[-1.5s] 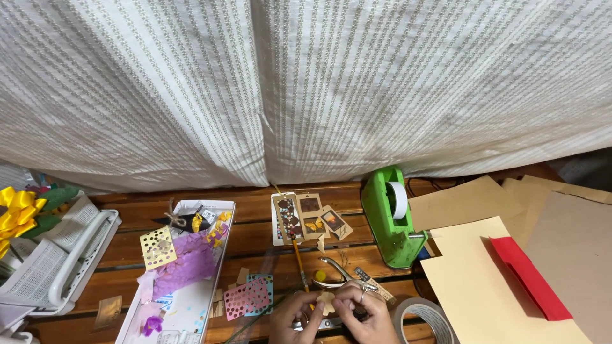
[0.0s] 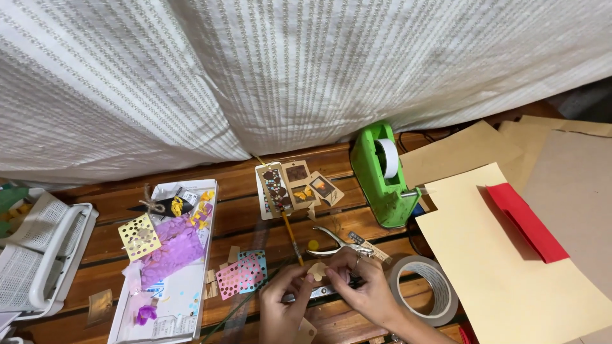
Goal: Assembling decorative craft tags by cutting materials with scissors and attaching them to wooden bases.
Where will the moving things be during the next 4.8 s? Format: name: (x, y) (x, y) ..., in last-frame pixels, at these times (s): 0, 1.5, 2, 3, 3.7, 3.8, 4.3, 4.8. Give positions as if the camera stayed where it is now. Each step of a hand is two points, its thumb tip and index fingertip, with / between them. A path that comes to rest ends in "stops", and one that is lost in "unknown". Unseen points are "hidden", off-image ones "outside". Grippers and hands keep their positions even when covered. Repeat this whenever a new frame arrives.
left hand: (310, 274)/(317, 271) (317, 278)/(320, 276) (318, 281)/(323, 279) (320, 279)/(322, 280) (317, 280)/(316, 257) (317, 282)/(316, 255) (322, 287)/(321, 263) (321, 283)/(319, 263)
right hand: (326, 270)/(329, 276) (336, 266)/(327, 258) (330, 276)/(327, 278) (329, 270)/(326, 272) (329, 286)/(326, 275) (329, 290)/(327, 282) (328, 289)/(325, 279) (324, 286)/(322, 277)

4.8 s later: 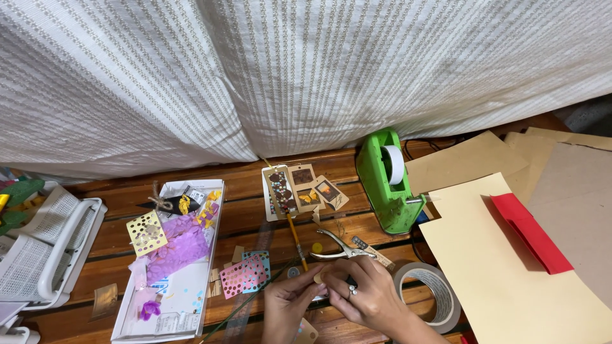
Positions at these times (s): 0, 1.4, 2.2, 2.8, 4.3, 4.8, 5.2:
left hand: (324, 285)/(323, 265) (316, 286)/(323, 275) (323, 286)/(329, 268) (323, 287)/(320, 267) (328, 289)/(323, 263) (318, 280)/(310, 253) (326, 284)/(323, 260)
right hand: (328, 288)/(327, 278) (335, 297)/(326, 285) (339, 287)/(328, 278) (338, 285)/(326, 272) (330, 283)/(329, 274) (343, 269)/(336, 261) (330, 273)/(328, 270)

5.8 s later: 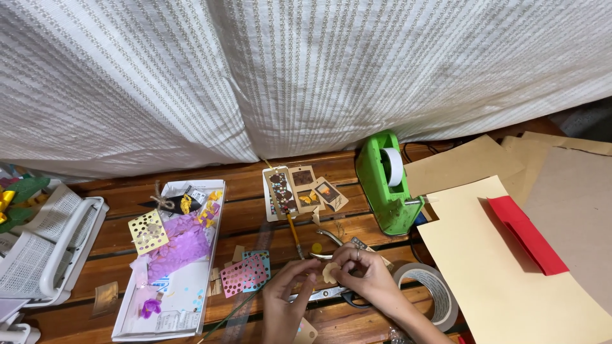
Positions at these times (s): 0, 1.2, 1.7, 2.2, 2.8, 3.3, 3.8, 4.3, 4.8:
thin green stem stick: (245, 304) (245, 304) (245, 304) (245, 304) (245, 304) (245, 304) (245, 304) (227, 316) (266, 276)
left hand: (315, 274)/(321, 262) (281, 262)/(285, 252) (267, 255)/(271, 248) (274, 259)/(280, 252) (268, 257)/(273, 253) (269, 257)/(274, 252) (276, 269)/(278, 270) (283, 274)/(279, 264) (275, 268)/(275, 266)
right hand: (330, 271)/(334, 273) (335, 273)/(332, 272) (341, 268)/(341, 267) (336, 283)/(341, 285) (343, 283)/(332, 281) (345, 273)/(334, 272) (340, 275)/(336, 271) (346, 274)/(330, 278) (343, 278)/(332, 284)

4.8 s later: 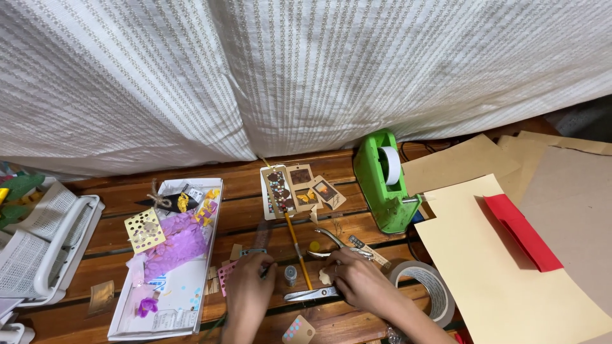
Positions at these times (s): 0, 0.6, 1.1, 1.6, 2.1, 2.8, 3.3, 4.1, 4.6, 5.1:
small tan paper flower cutout: (326, 275) (310, 236) (299, 247) (302, 244) (300, 247) (291, 252) (292, 252) (266, 258) (250, 270) (246, 269)
thin green stem stick: (265, 273) (315, 298) (317, 299) (318, 293) (320, 291) (321, 288) (322, 292) (346, 254) (334, 279) (326, 289)
left hand: (272, 266)/(273, 265) (314, 273)/(315, 267) (306, 269)/(304, 261) (301, 267)/(300, 257) (294, 262)/(295, 258) (297, 263)/(299, 253) (296, 264)/(298, 256) (259, 260)/(260, 261) (243, 261)/(248, 275) (347, 332)/(347, 308)
right hand: (341, 277)/(330, 282) (328, 282)/(317, 235) (330, 295)/(311, 246) (329, 294)/(313, 246) (322, 297)/(309, 246) (325, 305)/(304, 256) (323, 304)/(303, 258) (338, 257)/(332, 246) (327, 273)/(320, 258) (326, 294)/(337, 295)

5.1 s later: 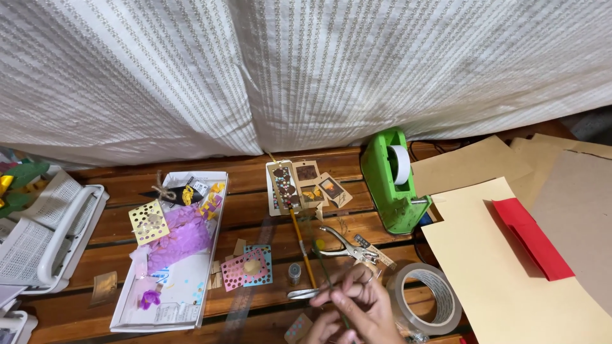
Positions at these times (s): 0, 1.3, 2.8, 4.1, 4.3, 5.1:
small tan paper flower cutout: (251, 266) hidden (311, 252) (344, 256) (342, 267) (343, 266)
black-handled scissors: (312, 292) (312, 292) (405, 312) (350, 261) (361, 250) (370, 233)
thin green stem stick: (334, 290) (241, 248) (239, 282) stops
left hand: (350, 332)/(351, 308) (250, 267)/(252, 270) (309, 260)/(316, 249) (345, 267)/(346, 250) (341, 266)/(339, 250) (334, 260)/(346, 262)
right hand: (333, 295)/(344, 296) (407, 341)/(398, 330) outside/(406, 303) (349, 272)/(351, 248) (345, 261)/(350, 237) (350, 257)/(354, 238)

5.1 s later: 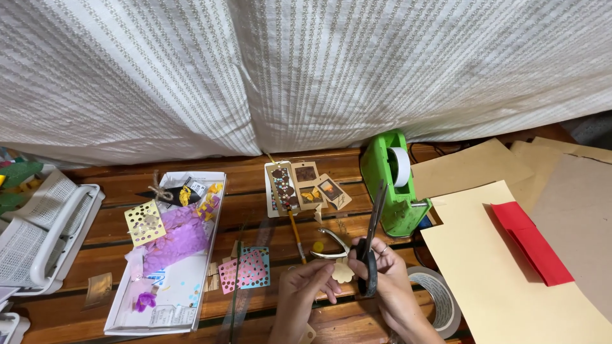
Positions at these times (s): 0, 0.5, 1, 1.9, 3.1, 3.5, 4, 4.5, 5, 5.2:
black-handled scissors: (370, 243) (369, 245) (372, 247) (377, 246) (368, 253) (372, 245) (373, 246) (373, 250) (377, 251) (381, 249)
left hand: (332, 265)/(344, 267) (335, 269)/(337, 266) (335, 269)/(339, 274) (337, 274)/(345, 282) (342, 276)/(343, 268) (345, 280)/(344, 270) (332, 273)/(344, 272) (328, 269)/(336, 267) (344, 278)/(350, 276) (340, 274)/(345, 278)
right hand: (348, 262)/(353, 242) (349, 263)/(354, 243) (346, 270)/(347, 249) (350, 269)/(352, 250) (341, 276)/(345, 252) (345, 271)/(347, 250) (347, 266)/(349, 245) (345, 271)/(353, 244) (345, 272)/(352, 249) (348, 268)/(353, 249)

